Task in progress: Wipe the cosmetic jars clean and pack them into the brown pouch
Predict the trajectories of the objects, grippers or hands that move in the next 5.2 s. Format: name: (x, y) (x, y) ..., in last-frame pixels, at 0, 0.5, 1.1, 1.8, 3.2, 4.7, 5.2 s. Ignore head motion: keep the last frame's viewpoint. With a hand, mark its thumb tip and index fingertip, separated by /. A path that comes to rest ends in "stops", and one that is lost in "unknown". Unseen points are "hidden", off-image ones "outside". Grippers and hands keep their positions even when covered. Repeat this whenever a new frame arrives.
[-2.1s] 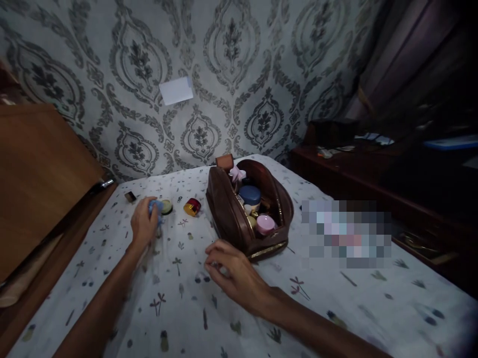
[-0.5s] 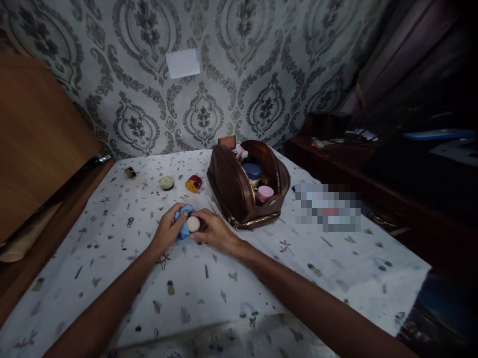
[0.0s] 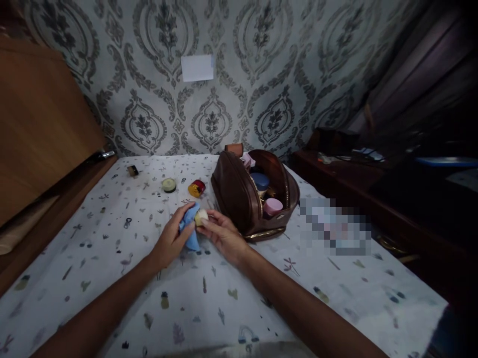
blue cleaning cloth: (190, 227) (195, 240) (194, 240) (190, 238) (196, 219) (250, 208) (253, 205)
pale yellow cream jar: (201, 218) (199, 227) (201, 229) (198, 231) (205, 218) (270, 204) (274, 196)
left hand: (194, 221)/(195, 204) (200, 232)/(197, 216) (202, 236)/(198, 221) (205, 239)/(193, 228) (207, 195)/(210, 201) (238, 217)/(260, 216) (240, 213)/(260, 214)
right hand: (202, 221)/(202, 214) (199, 224)/(201, 228) (201, 218)/(201, 236) (198, 225)/(198, 227) (225, 228)/(224, 202) (290, 195)/(286, 199) (291, 185)/(300, 198)

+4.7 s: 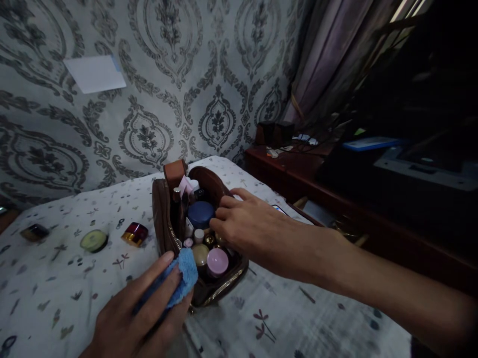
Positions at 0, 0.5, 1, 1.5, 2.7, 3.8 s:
blue cleaning cloth: (180, 277) (181, 275) (183, 270) (185, 270) (132, 231) (72, 301)
red jar with gold lid: (135, 235) (135, 235) (135, 235) (135, 235) (141, 235) (116, 276)
left hand: (164, 300)/(191, 293) (158, 304)/(190, 291) (162, 306)/(188, 292) (164, 303)/(190, 292) (137, 232)/(142, 219) (89, 297)/(98, 284)
right hand: (231, 234)/(227, 243) (226, 228)/(239, 246) (187, 186)/(181, 186) (173, 180)/(169, 188) outside (111, 304)/(109, 270)

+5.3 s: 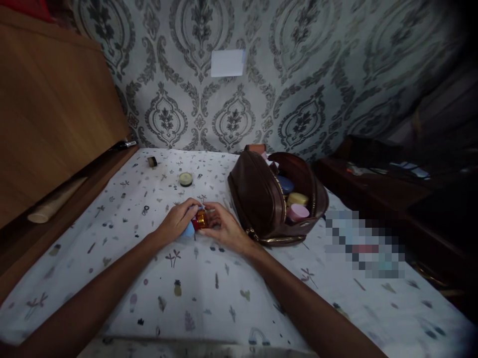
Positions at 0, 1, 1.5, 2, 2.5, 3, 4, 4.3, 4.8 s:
blue cleaning cloth: (188, 229) (191, 233) (185, 231) (184, 227) (201, 216) (190, 232) (247, 181) (263, 166) (258, 165)
red jar with gold lid: (199, 219) (201, 218) (197, 220) (198, 215) (208, 226) (205, 219) (359, 182) (336, 138) (272, 152)
left hand: (198, 206)/(201, 210) (200, 204)/(199, 211) (197, 197)/(198, 213) (191, 196)/(194, 210) (206, 215)/(207, 210) (200, 199)/(198, 208) (287, 157)/(276, 161) (289, 160)/(274, 166) (282, 161)/(268, 168)
right hand: (198, 232)/(200, 207) (195, 233)/(198, 212) (197, 231)/(197, 211) (195, 227)/(201, 210) (194, 235)/(199, 220) (201, 227)/(204, 212) (359, 191)/(337, 164) (339, 134)/(338, 132) (270, 158)/(267, 154)

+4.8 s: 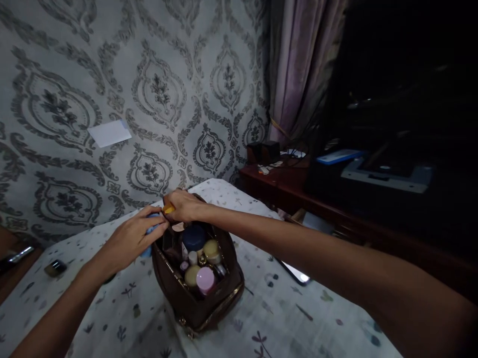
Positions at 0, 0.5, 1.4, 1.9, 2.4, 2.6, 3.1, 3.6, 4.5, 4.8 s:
blue cleaning cloth: (149, 239) (150, 234) (151, 235) (158, 230) (150, 236) (159, 233) (158, 232) (94, 264) outside outside
red jar with gold lid: (168, 210) (169, 207) (176, 222) (176, 223) hidden hidden hidden (180, 232) hidden hidden
green jar with dark lid: (109, 278) (109, 278) (109, 278) (109, 278) (109, 278) (109, 278) (109, 278) (111, 270) (126, 319) (131, 333)
left hand: (168, 225)/(170, 229) (168, 224)/(168, 231) (166, 223)/(168, 229) (170, 220)/(175, 223) (154, 223)/(166, 215) (170, 225)/(177, 219) (170, 224)/(177, 219) (90, 250)/(98, 241) (85, 335)/(94, 339) (86, 338)/(90, 342)
right hand: (167, 218)/(168, 211) (167, 214)/(170, 211) (183, 233)/(186, 241) (183, 232)/(183, 240) (179, 223)/(169, 219) (180, 223)/(171, 220) (182, 230)/(181, 225) (177, 216)/(175, 222) (85, 357)/(107, 330) outside/(105, 332)

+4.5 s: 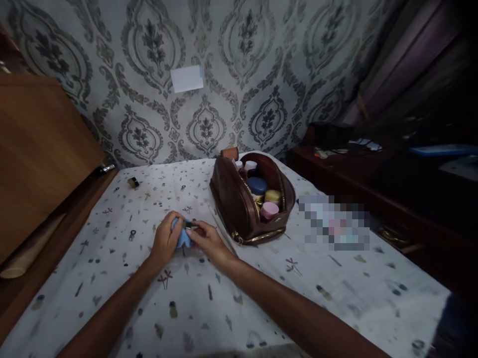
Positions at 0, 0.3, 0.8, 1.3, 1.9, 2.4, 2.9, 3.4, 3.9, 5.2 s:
blue cleaning cloth: (181, 234) (179, 242) (174, 242) (182, 235) (187, 246) (184, 248) (175, 254) (184, 249) (185, 249) (178, 237)
green jar with dark lid: (187, 227) (186, 236) (186, 246) (191, 227) (195, 235) (193, 242) (188, 243) (195, 234) (192, 237) (188, 236)
left hand: (182, 217)/(184, 223) (179, 220)/(179, 225) (175, 215)/(178, 223) (176, 218)/(181, 217) (194, 235)/(195, 224) (188, 229)/(189, 229) (181, 218)/(183, 232) (190, 230)/(192, 222) (188, 231)/(193, 225) (178, 226)/(179, 218)
right hand: (184, 228)/(186, 224) (185, 246)/(185, 224) (180, 261)/(180, 241) (186, 240)/(188, 226) (194, 248)/(191, 227) (195, 254)/(185, 227) (189, 254)/(182, 229) (191, 243)/(193, 220) (190, 233)/(191, 223) (192, 244)/(188, 230)

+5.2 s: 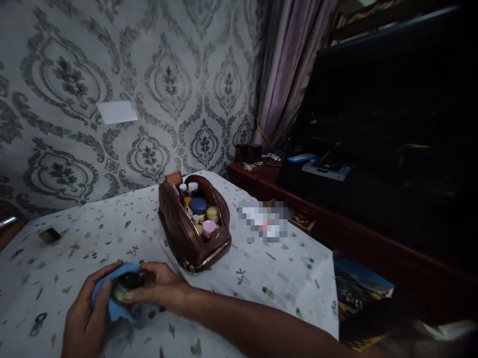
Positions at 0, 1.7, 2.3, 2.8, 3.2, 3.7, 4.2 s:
blue cleaning cloth: (113, 295) (132, 296) (139, 288) (137, 292) (136, 283) (128, 243) (166, 185)
green jar with dark lid: (127, 287) (138, 268) (140, 260) (138, 261) (142, 274) (136, 247) (193, 173)
left hand: (112, 279)/(116, 267) (126, 253)/(134, 257) (128, 255)/(139, 253) (124, 258)/(137, 254) (132, 267)/(138, 256) (123, 240)/(128, 231) (168, 167)/(170, 170)
right hand: (122, 301)/(126, 280) (138, 284)/(133, 255) (135, 275)/(141, 255) (132, 275)/(139, 256) (136, 256)/(143, 278) (150, 230)/(140, 246) (187, 177)/(194, 171)

